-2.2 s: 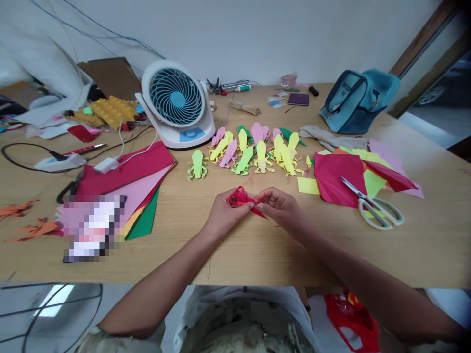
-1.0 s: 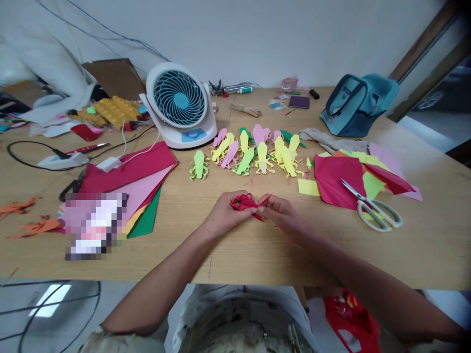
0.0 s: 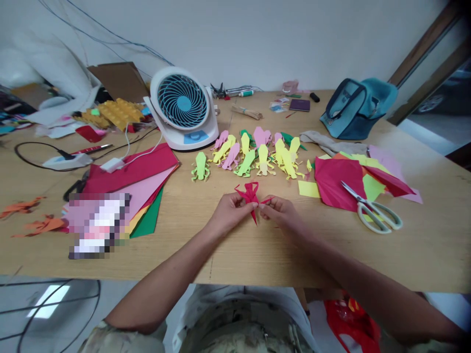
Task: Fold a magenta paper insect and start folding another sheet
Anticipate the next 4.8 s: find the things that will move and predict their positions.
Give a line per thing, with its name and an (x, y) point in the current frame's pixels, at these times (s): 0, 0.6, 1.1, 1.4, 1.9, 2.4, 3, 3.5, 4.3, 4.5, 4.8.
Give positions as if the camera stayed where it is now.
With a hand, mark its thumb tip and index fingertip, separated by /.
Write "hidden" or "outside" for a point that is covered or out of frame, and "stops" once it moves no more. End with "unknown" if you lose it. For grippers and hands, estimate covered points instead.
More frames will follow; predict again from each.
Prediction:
magenta paper insect: (250, 195) (248, 195) (247, 195) (245, 195) (245, 196) (242, 194) (244, 195) (247, 199) (255, 203) (262, 197) (269, 194)
left hand: (260, 204)/(255, 207) (260, 205)/(256, 208) (262, 204)/(254, 208) (256, 202)/(254, 204) (257, 204)/(254, 205) (258, 201)/(253, 202) (258, 202)/(256, 201) (261, 204)/(260, 205) (267, 216)/(254, 201) (263, 207)/(256, 196) (257, 209)/(263, 203)
right hand: (257, 204)/(260, 209) (266, 205)/(262, 207) (265, 204)/(264, 208) (260, 203)/(259, 205) (257, 206)/(258, 207) (261, 208)/(257, 211) (258, 205)/(262, 198) (262, 206)/(267, 200) (256, 205)/(255, 207) (261, 199)/(260, 199) (269, 191)/(267, 195)

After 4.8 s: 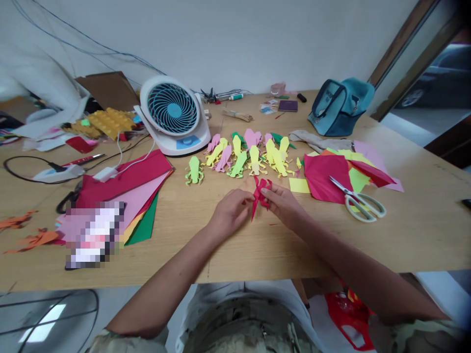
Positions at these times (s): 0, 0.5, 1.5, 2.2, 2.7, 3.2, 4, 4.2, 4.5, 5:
magenta paper insect: (261, 192) (260, 198) (261, 197) (266, 197) (267, 196) (264, 198) (270, 194) (269, 195) (270, 194) (267, 197)
right hand: (260, 190)/(259, 193) (254, 199)/(254, 200) (252, 204)/(256, 200) (255, 206)/(255, 197) (253, 204)/(252, 201) (256, 203)/(255, 202) (255, 200)/(257, 205) unknown

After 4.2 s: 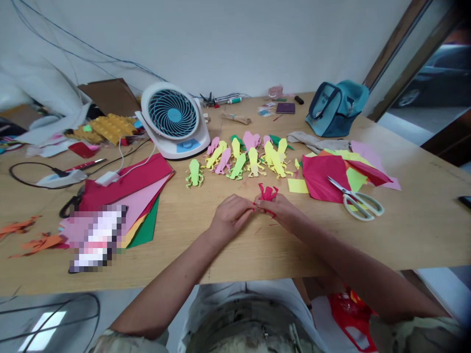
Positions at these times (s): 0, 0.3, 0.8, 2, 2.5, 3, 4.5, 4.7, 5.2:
magenta paper insect: (268, 195) (269, 195) (266, 197) (251, 198) (248, 203) (245, 202) (243, 198) stops
left hand: (254, 210)/(257, 210) (252, 207)/(254, 209) (251, 203)/(251, 195) (250, 204)/(251, 201) (249, 200)/(244, 201) (240, 203)/(239, 196) (244, 207)/(240, 210) (242, 208)/(239, 211) (239, 207)/(239, 207)

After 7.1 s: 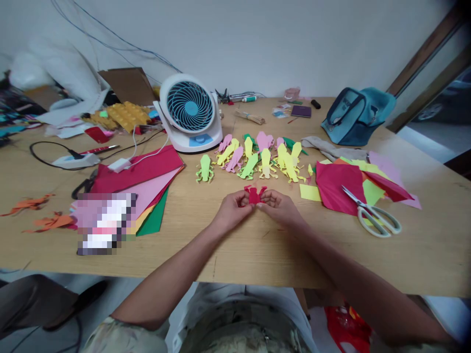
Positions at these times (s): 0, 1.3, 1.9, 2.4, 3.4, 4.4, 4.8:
left hand: (260, 206)/(257, 204) (261, 205)/(256, 199) (257, 202)/(255, 200) (259, 204)/(254, 198) (256, 199)/(248, 203) (255, 201)/(248, 205) (250, 202)/(247, 205)
right hand: (255, 206)/(259, 199) (261, 198)/(262, 197) (260, 200)/(260, 198) (260, 201)/(259, 199) (257, 205)/(258, 203) (255, 202)/(256, 199) (254, 201)/(256, 195)

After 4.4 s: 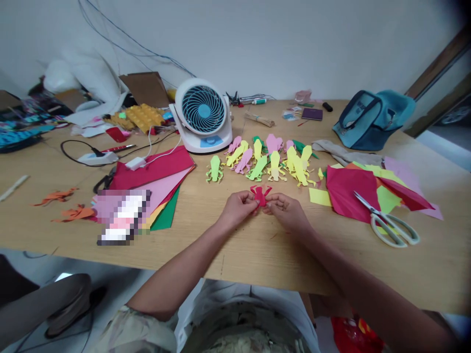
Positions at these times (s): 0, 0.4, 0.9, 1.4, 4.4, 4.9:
magenta paper insect: (260, 196) (259, 197) (255, 194) (233, 190) (227, 185) (227, 185)
white-handled scissors: (385, 221) (385, 221) (385, 221) (385, 221) hidden (413, 213)
left hand: (263, 202)/(256, 205) (258, 203)/(255, 206) (257, 200)/(253, 203) (237, 191)/(235, 194) (263, 198)/(267, 198) (256, 193)/(262, 192)
right hand: (264, 203)/(264, 201) (262, 202)/(264, 196) (254, 203)/(256, 196) (238, 195)/(234, 186) unknown

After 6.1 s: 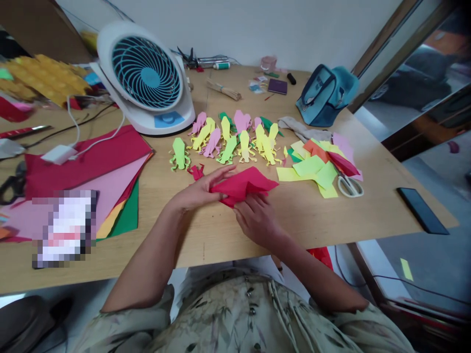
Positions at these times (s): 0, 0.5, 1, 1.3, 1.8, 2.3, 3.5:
magenta paper insect: (197, 173) (197, 173) (197, 173) (191, 175) stops
creased magenta paper sheet: (245, 184) (214, 154) (114, 131) (88, 131) (210, 153) (245, 186) (260, 190)
light green paper insect: (179, 153) (179, 153) (179, 153) (179, 153) (179, 153) (179, 153) (178, 140)
left hand: (230, 196)/(237, 167) (200, 155)/(200, 156) (123, 144)/(131, 138) (112, 146)/(123, 144) (196, 158)/(200, 163) (232, 181)/(232, 190) (184, 150)/(172, 138)
right hand: (236, 209)/(234, 209) (253, 227)/(243, 210) (217, 192)/(210, 181) (200, 179)/(197, 176) (233, 166)/(229, 164) (255, 183)/(254, 175) (268, 180)/(263, 175)

